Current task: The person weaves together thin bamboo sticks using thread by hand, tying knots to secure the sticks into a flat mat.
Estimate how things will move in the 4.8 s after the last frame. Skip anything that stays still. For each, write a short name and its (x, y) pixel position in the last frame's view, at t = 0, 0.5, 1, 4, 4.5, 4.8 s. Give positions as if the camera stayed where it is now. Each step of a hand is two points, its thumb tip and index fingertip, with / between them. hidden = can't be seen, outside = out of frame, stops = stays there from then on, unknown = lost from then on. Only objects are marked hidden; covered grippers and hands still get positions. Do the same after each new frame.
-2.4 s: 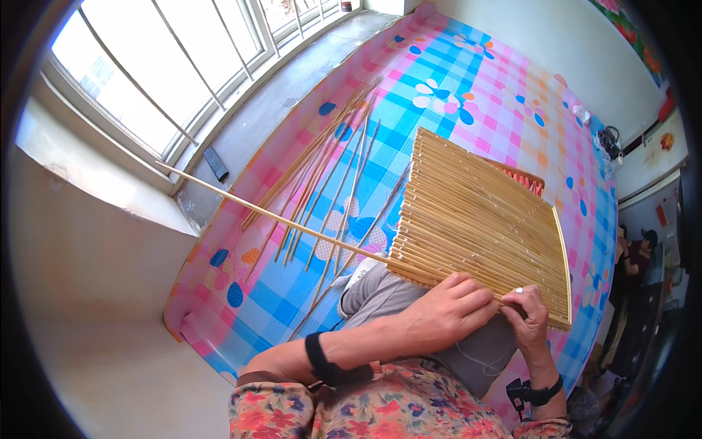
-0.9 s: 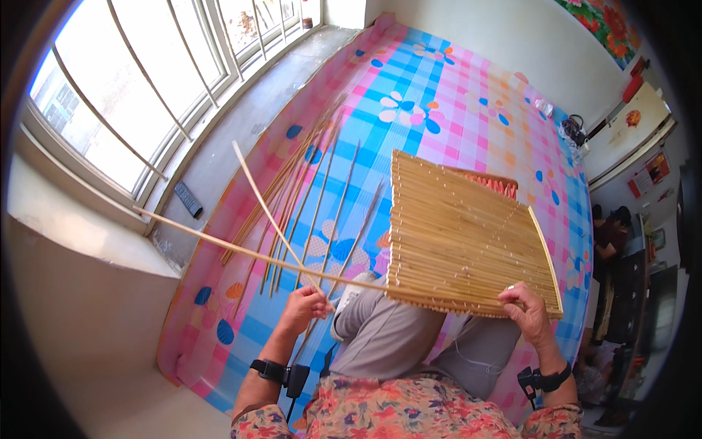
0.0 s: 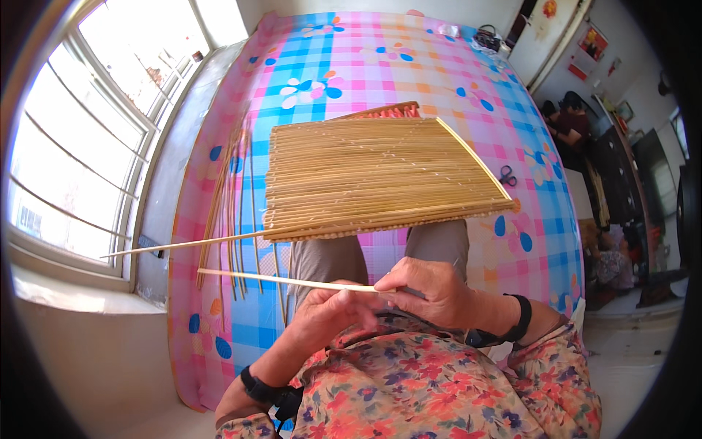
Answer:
pale thin bamboo stick: (296, 282) (353, 304) (350, 302) (346, 302) stops
needle with white thread: hidden (460, 263) (459, 263) (396, 269) (390, 272) (390, 272)
left hand: (348, 319)/(359, 324) (389, 318)/(396, 303) (391, 308)/(398, 295) (380, 275)/(390, 272) (376, 275)/(387, 269) (375, 276)/(385, 271)
right hand: (387, 301)/(381, 288) (422, 306)/(415, 293) (428, 299)/(423, 284) (408, 283)/(402, 267) (401, 284)/(391, 270) (399, 281)/(390, 270)

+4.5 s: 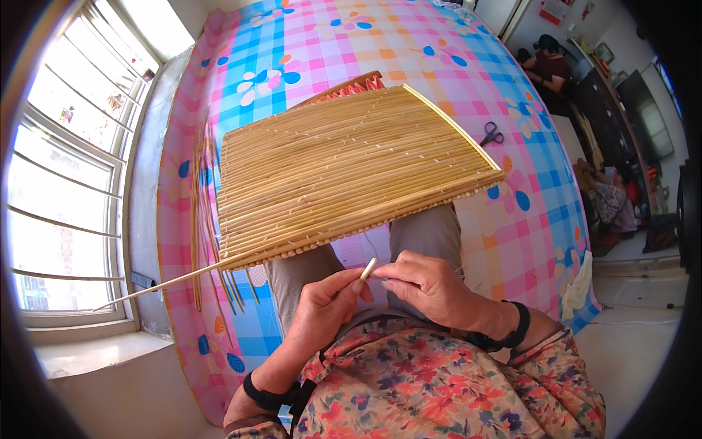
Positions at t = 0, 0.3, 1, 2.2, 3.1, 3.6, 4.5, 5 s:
pale thin bamboo stick: (329, 316) (330, 317) (309, 328) (295, 343) (299, 345) (295, 330) (181, 242) (199, 233)
long thin bamboo stick: (219, 264) (219, 264) (219, 264) (219, 264) (219, 264) (219, 264) (219, 264) (212, 282)
needle with white thread: (375, 277) (375, 278) (376, 280) (391, 281) (385, 289) (400, 275) (431, 247) (419, 210)
left hand: (360, 282)/(372, 270) (359, 282)/(370, 273) (359, 286)/(363, 278) (365, 289)/(365, 278) (369, 297)/(371, 286) (364, 288)/(367, 277) (278, 233)/(293, 205) (288, 246)/(305, 220)
right hand: (388, 288)/(375, 274) (386, 286)/(374, 275) (380, 286)/(379, 282) (399, 300)/(390, 291) (392, 297)/(385, 290) (386, 291)/(394, 288) (434, 253)/(433, 245) (424, 220)/(419, 201)

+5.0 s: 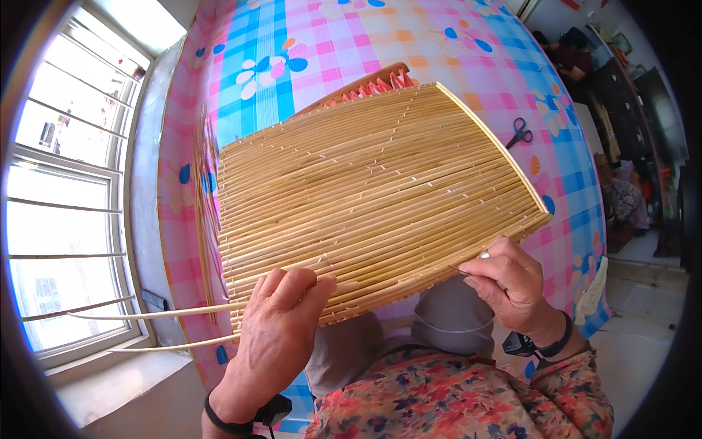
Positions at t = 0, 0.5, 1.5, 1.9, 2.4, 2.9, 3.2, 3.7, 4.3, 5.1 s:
pale thin bamboo stick: (208, 309) (239, 302) (254, 331) (241, 341) (240, 341) (246, 338) (245, 341) (250, 341) (256, 333) (261, 335)
long thin bamboo stick: (230, 338) (241, 341) (256, 333) (250, 330) (245, 332) (248, 335) (247, 337) (251, 334) (260, 325) (263, 334)
needle with white thread: (462, 273) (443, 272) (394, 302) (395, 296) (396, 289) (395, 286) (389, 292) hidden hidden (404, 284)
left hand: (311, 310)/(329, 283) (339, 314)/(358, 294) (364, 329)/(377, 293) (377, 326)/(390, 295) (331, 331)/(331, 313) (329, 336)/(329, 314) (326, 337)/(328, 314) (345, 330)/(340, 310) (358, 314)/(360, 291) (366, 326)/(366, 306)
right hand: (465, 281)/(464, 266) (444, 275)/(447, 259) (410, 300)/(408, 286) (411, 295)/(410, 283) (403, 292)/(406, 281) (405, 291)/(405, 280) (394, 291)/(397, 283) (387, 293)/(388, 281) (401, 280)/(403, 270) (410, 286)/(412, 273)

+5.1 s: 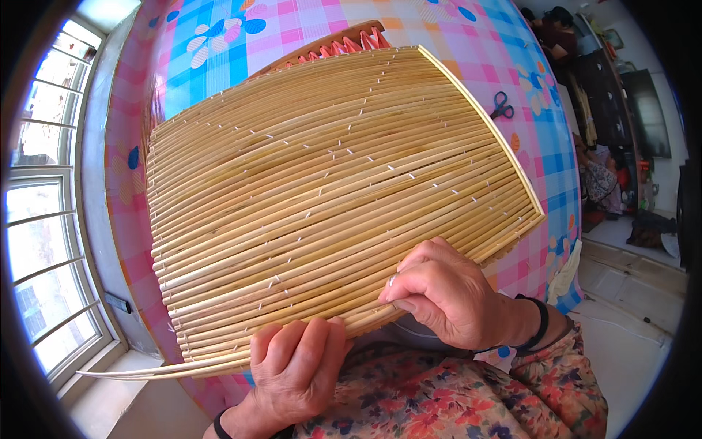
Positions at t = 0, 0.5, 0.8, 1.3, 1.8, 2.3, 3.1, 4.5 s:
woven bamboo stick mat: (332, 195) (332, 195) (334, 194) (340, 191) (346, 190) (347, 190) (347, 192) (339, 192)
pale thin bamboo stick: (219, 368) (218, 365) (211, 362) (210, 360) (204, 361) (201, 362) (195, 370) (177, 365)
long thin bamboo stick: (223, 360) (223, 356) (213, 365) (214, 379) (211, 388) (208, 389) (205, 395) (174, 368)
needle with white thread: (382, 304) (403, 306) (414, 306) (433, 307) (417, 325) (408, 317) (400, 323) (422, 321)
left hand: (337, 342)/(336, 325) (330, 341)/(333, 325) (335, 334)/(334, 311) (330, 320)/(329, 306) (330, 318)/(329, 304) (323, 321)/(325, 303) (305, 326)/(308, 316) (256, 347)/(254, 334)
right hand: (388, 304)/(392, 293) (375, 316)/(378, 307) (413, 284)/(415, 271) (437, 313)/(440, 304) (420, 328)/(423, 318) (414, 326)/(417, 315) (408, 330)/(412, 323) (432, 327)/(433, 323)

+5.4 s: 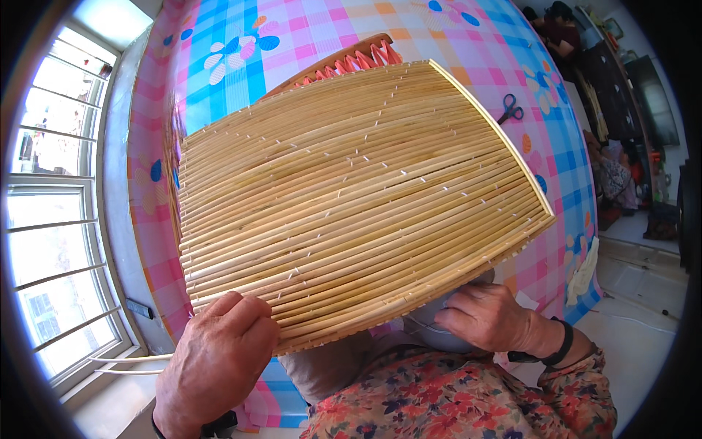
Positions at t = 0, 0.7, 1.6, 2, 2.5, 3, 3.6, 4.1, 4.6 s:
woven bamboo stick mat: (353, 198) (340, 211) (340, 211) (340, 211) (340, 211) (340, 211) (365, 202) (363, 204) (360, 206)
pale thin bamboo stick: (208, 362) (235, 325) (234, 389) (235, 401) (283, 334) (275, 356) stops
long thin bamboo stick: (165, 358) (197, 382) (197, 382) (197, 382) (197, 382) (197, 382) (231, 372) (224, 366) (220, 369)
needle with white thread: (437, 319) hidden (429, 303) (438, 290) (428, 326) (428, 331) (423, 290) (368, 299) (370, 295)
left hand: (271, 344)/(268, 339) (245, 328)/(247, 313) unknown
right hand: (449, 323)/(445, 318) (449, 318)/(446, 313) (436, 302)/(439, 299) (442, 299)/(444, 298) (433, 329)/(435, 327) (430, 323)/(433, 325) (426, 290)/(434, 290) (383, 303)/(388, 296) (379, 297)/(384, 292)

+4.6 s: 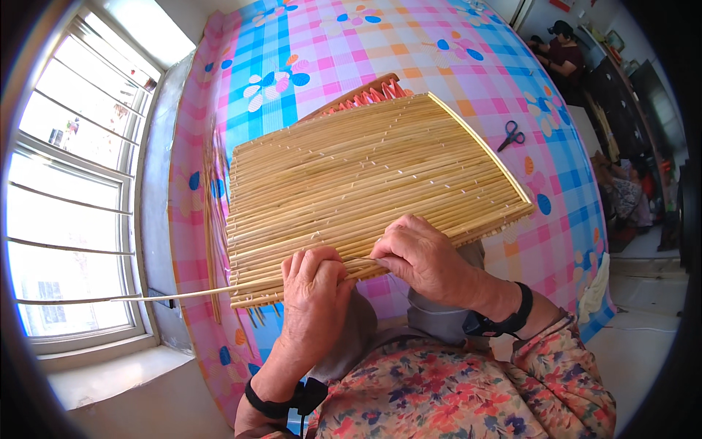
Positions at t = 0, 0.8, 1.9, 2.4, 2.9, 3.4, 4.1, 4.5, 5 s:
woven bamboo stick mat: (366, 193) (370, 194) (370, 197) (374, 195) (386, 139) (378, 81) (370, 71) stops
long thin bamboo stick: (244, 286) (249, 297) (244, 306) (243, 302) (192, 271) (139, 189) (138, 198) (136, 201) (141, 207)
needle with white thread: (371, 259) (378, 253) (375, 253) (409, 272) (423, 226) hidden hidden hidden hidden
left hand: (347, 284)/(342, 275) (350, 282)/(348, 274) (341, 287)/(347, 262) (337, 282)/(350, 263) (318, 216)/(336, 183) (271, 103)/(280, 73) (251, 111)/(262, 76) (249, 114)/(258, 79) (252, 122)/(260, 86)
right hand: (379, 262)/(382, 256) (386, 255)/(388, 249) (381, 256)/(385, 250) (416, 278)/(420, 271) (430, 237)/(427, 229) (379, 126)/(386, 116) (334, 116)/(317, 86) (339, 120)/(316, 88) (337, 146)/(321, 83)

